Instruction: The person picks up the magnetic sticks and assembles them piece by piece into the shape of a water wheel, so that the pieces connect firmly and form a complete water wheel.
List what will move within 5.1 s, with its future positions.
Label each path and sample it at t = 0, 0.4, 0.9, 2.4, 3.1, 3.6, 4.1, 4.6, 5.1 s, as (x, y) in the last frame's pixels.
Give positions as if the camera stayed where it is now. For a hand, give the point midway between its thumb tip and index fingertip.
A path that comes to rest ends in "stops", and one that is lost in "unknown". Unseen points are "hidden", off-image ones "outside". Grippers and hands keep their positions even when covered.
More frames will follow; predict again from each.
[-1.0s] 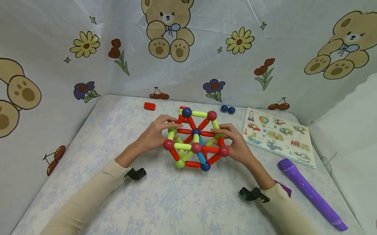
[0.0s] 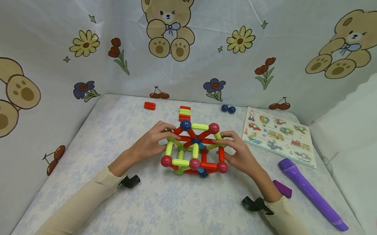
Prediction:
red magnetic stick: (150, 107) (150, 107) (151, 108) (175, 156) stops
red magnetic stick: (150, 104) (150, 104) (150, 104) (150, 104) (151, 104) (150, 106) (164, 104) (188, 145) (190, 157)
left hand: (175, 143) (166, 126) (154, 110) (179, 159) (158, 103) (154, 106) (168, 103) (190, 147) (194, 161)
right hand: (219, 149) (228, 147) (225, 140) (220, 142) stops

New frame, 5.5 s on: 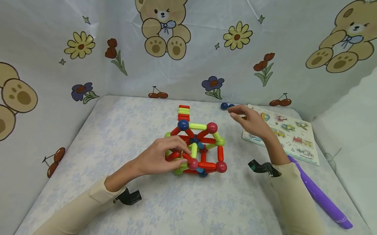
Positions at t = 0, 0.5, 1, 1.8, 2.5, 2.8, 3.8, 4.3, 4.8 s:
dark blue magnetic ball: (231, 106) (232, 109) (232, 110) (185, 130) (179, 150) (179, 150) (179, 150) hidden hidden
red magnetic stick: (184, 118) (184, 118) (184, 118) (184, 118) (184, 118) (184, 119) (173, 107) (206, 159) (202, 160)
left hand: (191, 161) (188, 159) (186, 159) (166, 145) (173, 113) (186, 118) (177, 110) (211, 162) (207, 162)
right hand: (232, 113) (233, 110) (235, 108) (190, 131) (181, 152) (192, 146) (216, 126) (218, 123) (199, 116)

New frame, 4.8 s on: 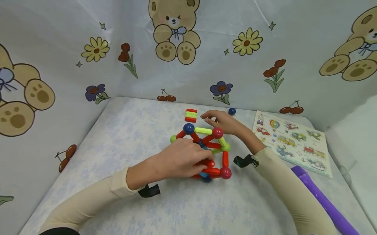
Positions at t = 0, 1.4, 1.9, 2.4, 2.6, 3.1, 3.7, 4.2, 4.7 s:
red magnetic stick: (190, 120) (234, 118) (223, 162) (222, 167) stops
dark blue magnetic ball: (232, 111) (232, 111) (232, 111) (232, 111) (232, 111) (232, 111) (230, 112) (232, 115) (241, 116)
left hand: (211, 167) (197, 161) (182, 153) (181, 155) (182, 156) (184, 156) (183, 156) (182, 156) (186, 155)
right hand: (206, 120) (236, 119) (225, 165) (223, 170) (222, 170) (214, 167) (234, 110) (232, 115) (242, 118)

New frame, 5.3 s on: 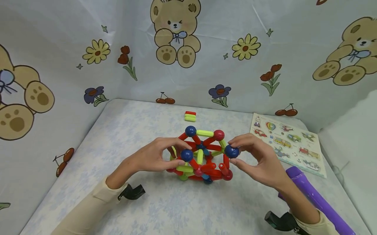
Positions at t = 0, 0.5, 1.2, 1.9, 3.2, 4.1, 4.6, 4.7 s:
dark blue magnetic ball: (232, 151) (218, 161) stops
lime green magnetic stick: (190, 119) (190, 119) (190, 119) (191, 120) (204, 151) (203, 158) stops
right hand: (235, 154) (221, 165) stops

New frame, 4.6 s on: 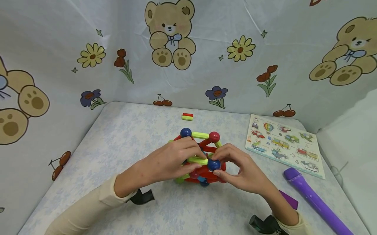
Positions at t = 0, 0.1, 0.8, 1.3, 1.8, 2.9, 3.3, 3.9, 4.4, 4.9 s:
lime green magnetic stick: (187, 118) (187, 118) (187, 118) (189, 118) (182, 119) (184, 148) stops
left hand: (203, 165) (203, 166) (191, 112) (191, 120) (185, 121) (185, 149) (186, 149) (186, 153) (182, 143) (180, 141)
right hand: (216, 168) (216, 168) (216, 167) (216, 167) (216, 167) (216, 167) (216, 167) (217, 167) (213, 110) (188, 116)

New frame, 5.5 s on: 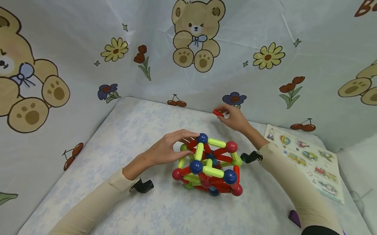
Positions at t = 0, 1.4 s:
red magnetic stick: (218, 114) (236, 158)
right hand: (219, 114) (239, 164)

